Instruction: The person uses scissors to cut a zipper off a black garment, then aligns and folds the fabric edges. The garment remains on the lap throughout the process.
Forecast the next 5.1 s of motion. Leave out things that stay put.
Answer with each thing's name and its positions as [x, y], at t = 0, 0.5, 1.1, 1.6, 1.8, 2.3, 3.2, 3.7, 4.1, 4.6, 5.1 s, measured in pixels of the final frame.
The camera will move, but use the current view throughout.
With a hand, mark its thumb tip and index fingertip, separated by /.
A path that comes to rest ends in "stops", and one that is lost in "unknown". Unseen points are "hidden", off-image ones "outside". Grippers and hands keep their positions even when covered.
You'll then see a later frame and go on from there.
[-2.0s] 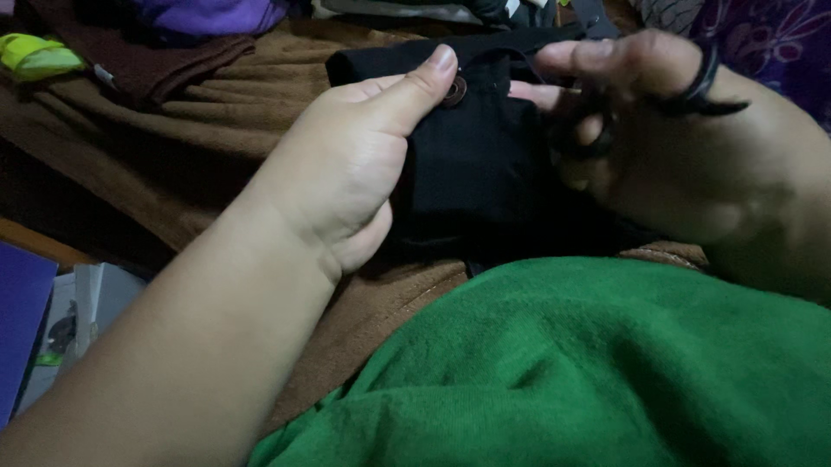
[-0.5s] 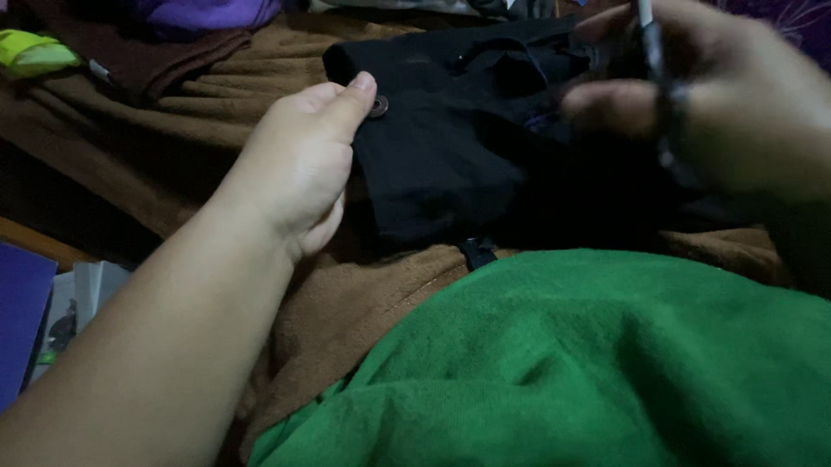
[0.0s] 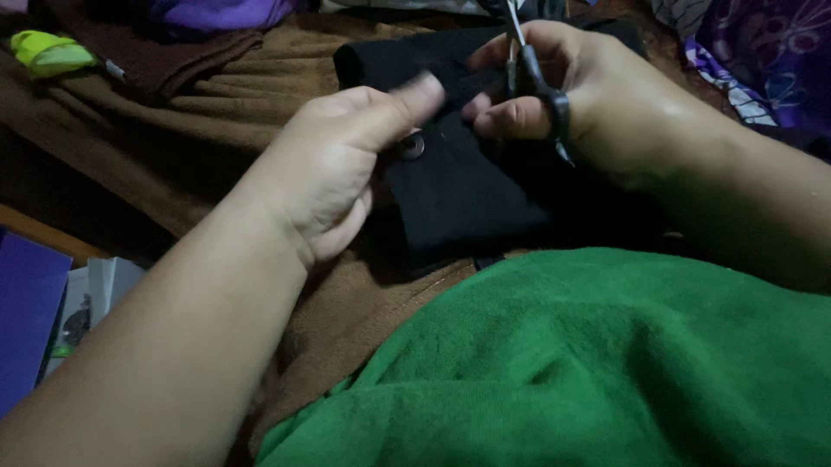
black-handled scissors: [523, 54] [523, 69] [540, 66] [589, 46] [620, 30] [712, 55] [707, 49] [710, 57] [604, 57] [487, 131] [516, 83]
black garment with button: [487, 162] [481, 170] [485, 160] [503, 148] [501, 144] [505, 148] [462, 141] stops
dark blue zipper strip: [501, 45] [501, 45] [501, 45] [501, 45] [501, 45] [501, 45] [568, 81] [429, 25] [357, 52] [91, 165] hidden
left hand: [420, 89]/[419, 120] [445, 139]/[471, 137] [456, 185]/[455, 165] [478, 124]/[443, 113] [471, 183]/[452, 141] [375, 211]/[394, 221] [555, 134]/[529, 99] [434, 7]/[450, 16] [327, 50]/[312, 68] [59, 166]/[62, 186] [70, 114]/[10, 112]
right hand: [492, 120]/[486, 61] [491, 163]/[480, 103] [517, 180]/[504, 128] [544, 94]/[542, 66] [572, 72]/[576, 46] [718, 19]/[710, 36] [660, 73]/[638, 76] [664, 65]/[644, 77] [537, 116]/[557, 55] [511, 209]/[502, 130] [485, 184]/[497, 100]

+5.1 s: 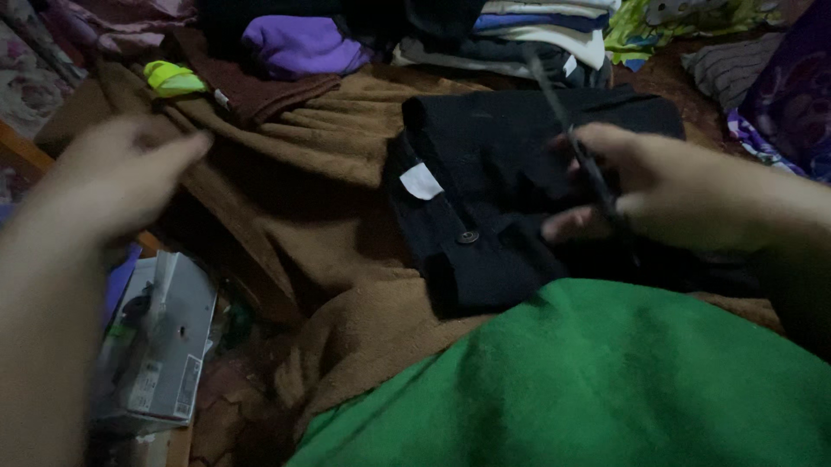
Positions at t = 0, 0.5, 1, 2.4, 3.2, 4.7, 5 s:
black-handled scissors: [582, 152] [524, 108] [521, 137] [727, 161] outside [742, 150] [704, 137]
black garment with button: [526, 195] [526, 195] [526, 195] [586, 200] [602, 196] [591, 219] [587, 214]
left hand: [206, 147]/[159, 141] [552, 105]/[565, 128] [549, 139]/[556, 151] [458, 133]/[451, 126] [510, 116]/[494, 95] [632, 181]/[614, 205] [611, 161]/[604, 166]
right hand: [546, 237]/[561, 163] [520, 218]/[537, 126] [546, 233]/[538, 142] [732, 227]/[722, 164] [762, 139]/[769, 83] [707, 208]/[703, 159] [689, 189]/[702, 125]

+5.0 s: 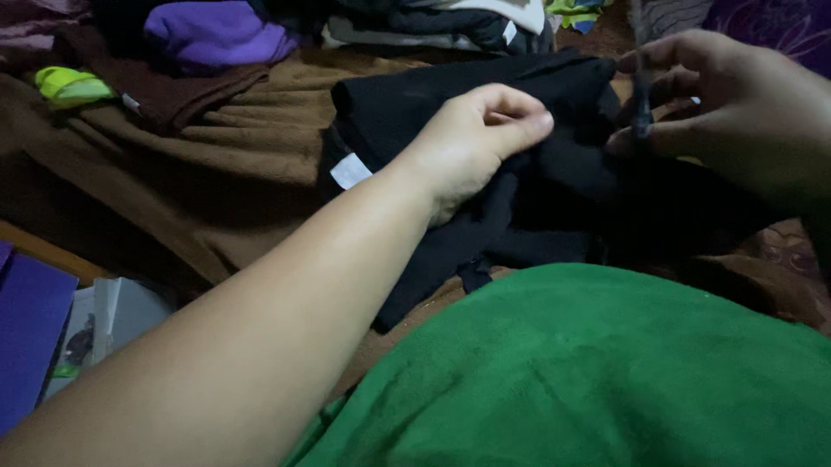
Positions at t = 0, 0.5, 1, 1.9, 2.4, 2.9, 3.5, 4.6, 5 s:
black-handled scissors: [640, 88] [552, 112] [641, 126] [467, 175] [555, 58] [542, 37] [612, 41] [483, 201] [484, 211]
black garment with button: [519, 182] [507, 193] [500, 171] [500, 171] [491, 156] [512, 145] [534, 139] [532, 160] [532, 160]
black zipper: [475, 276] [475, 276] [475, 276] [475, 276] [475, 276] [475, 276] [461, 264] [435, 34] [471, 53]
left hand: [547, 122]/[543, 129] [467, 47]/[477, 104] [454, 100]/[439, 100] [373, 150]/[378, 162] [372, 140]/[331, 156] outside/[536, 36] [458, 226]/[441, 223] outside/[422, 8] [447, 15]/[454, 29]
right hand: [629, 144]/[638, 76] [590, 154]/[581, 113] [665, 149]/[676, 114] [514, 230]/[473, 120] [559, 92]/[542, 63] [512, 104]/[515, 31] [589, 50]/[590, 38] [545, 236]/[531, 217] [533, 85]/[499, 128]

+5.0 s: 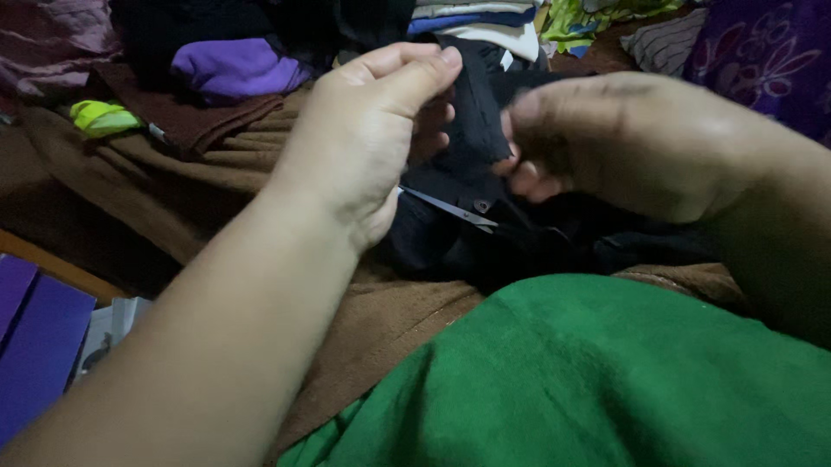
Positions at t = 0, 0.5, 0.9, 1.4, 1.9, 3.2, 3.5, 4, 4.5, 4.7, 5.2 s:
black-handled scissors: [486, 224] [486, 224] [486, 224] [486, 224] [486, 224] [486, 224] [486, 224] [486, 224] [486, 224] [486, 224] [509, 202]
black garment with button: [513, 208] [513, 208] [513, 208] [513, 208] [513, 208] [513, 208] [513, 208] [524, 174] [521, 170] [521, 171] [513, 177]
black zipper: [475, 93] [498, 79] [460, 134] [454, 133] [479, 130] [507, 150] [629, 88] [683, 89] [687, 109] [680, 110] [683, 116]
left hand: [451, 56]/[456, 67] [394, 22]/[414, 13] [469, 171]/[476, 204] [467, 179]/[460, 212] [435, 196]/[448, 214] [513, 151]/[544, 141] [463, 156]/[474, 144] [444, 221]/[430, 240] [403, 218]/[381, 227] [411, 216]/[379, 194] [498, 214]/[497, 180]
right hand: [530, 115]/[499, 153] [540, 104]/[558, 86] [614, 42]/[637, 41] [629, 37]/[638, 52] [651, 42]/[678, 43] [539, 85]/[522, 133] [664, 57]/[643, 76] [701, 84]/[696, 94] [705, 105]/[694, 118] [700, 108]/[689, 121] [698, 114]/[683, 125]

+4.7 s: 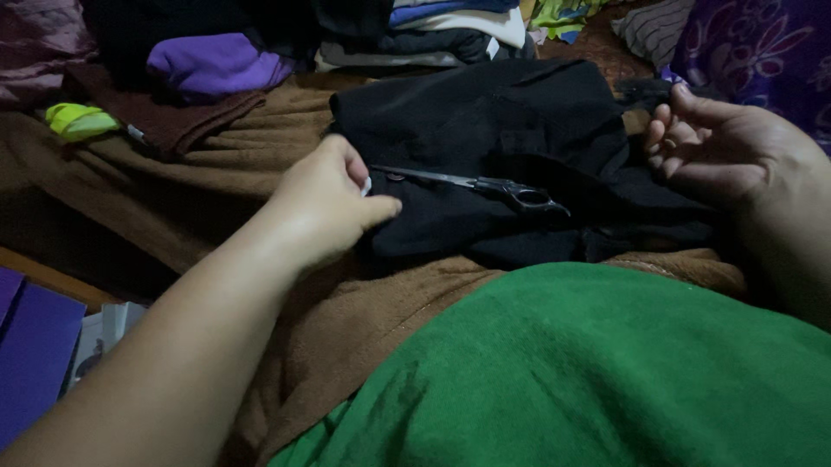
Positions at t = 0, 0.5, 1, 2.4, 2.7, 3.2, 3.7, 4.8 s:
black-handled scissors: [474, 184] [487, 191] [408, 89] [324, 58] [355, 68] hidden hidden hidden
black garment with button: [500, 158] [490, 164] [490, 164] [490, 164] [490, 164] [490, 164] [553, 154] [484, 188]
black zipper: [662, 91] [664, 97] [676, 100] [576, 116] [572, 113] [669, 61] [752, 68] [536, 116]
left hand: [394, 208]/[361, 186] [482, 203]/[480, 169] [411, 113]/[415, 137] [304, 99]/[297, 53] [331, 88]/[338, 75] [425, 94]/[416, 97] [530, 137]/[515, 128] [435, 207]/[445, 177]
right hand: [683, 88]/[673, 102] [681, 94]/[667, 106] [687, 97]/[668, 108] [575, 138]/[578, 137] [576, 141]/[582, 138] [707, 60]/[686, 71] [784, 45]/[783, 71] [537, 118]/[543, 133]

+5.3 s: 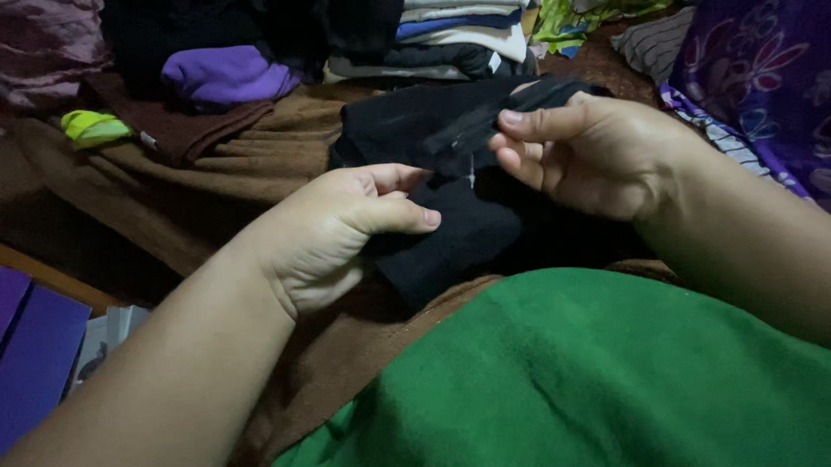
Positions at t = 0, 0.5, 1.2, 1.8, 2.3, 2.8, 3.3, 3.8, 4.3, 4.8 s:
black garment with button: [480, 201] [477, 206] [478, 205] [487, 183] [483, 177] [494, 199] stops
black zipper: [513, 110] [511, 125] [518, 129] [619, 118] [640, 128] [585, 126] [554, 142] [539, 148] [551, 157] [546, 169]
left hand: [435, 218]/[455, 188] [434, 220]/[445, 196] [424, 228]/[441, 210] [402, 207]/[408, 190] [380, 167]/[376, 155] [444, 141]/[437, 141] [506, 155]/[496, 176] [439, 171]/[432, 199] [453, 174]/[437, 190] [439, 182]/[433, 185]
right hand: [511, 113]/[511, 130] [511, 123]/[509, 139] [517, 133]/[513, 143] [640, 106]/[628, 105] [625, 136]/[614, 141] [580, 129]/[573, 136] [576, 124]/[560, 140] [659, 104]/[648, 112] [688, 118]/[672, 123] [683, 152]/[673, 148]

